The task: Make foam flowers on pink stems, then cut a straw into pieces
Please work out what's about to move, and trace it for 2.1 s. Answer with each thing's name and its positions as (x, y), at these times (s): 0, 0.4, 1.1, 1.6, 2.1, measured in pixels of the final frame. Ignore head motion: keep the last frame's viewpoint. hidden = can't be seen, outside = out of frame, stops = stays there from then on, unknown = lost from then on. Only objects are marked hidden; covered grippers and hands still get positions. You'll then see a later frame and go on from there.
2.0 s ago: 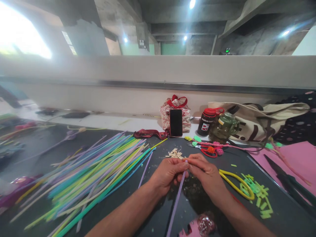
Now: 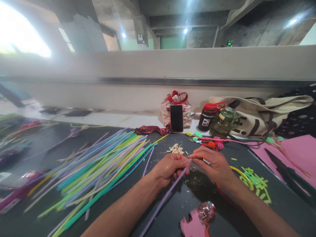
purple pipe cleaner: (165, 198) (166, 196) (171, 198) (173, 201) (178, 202)

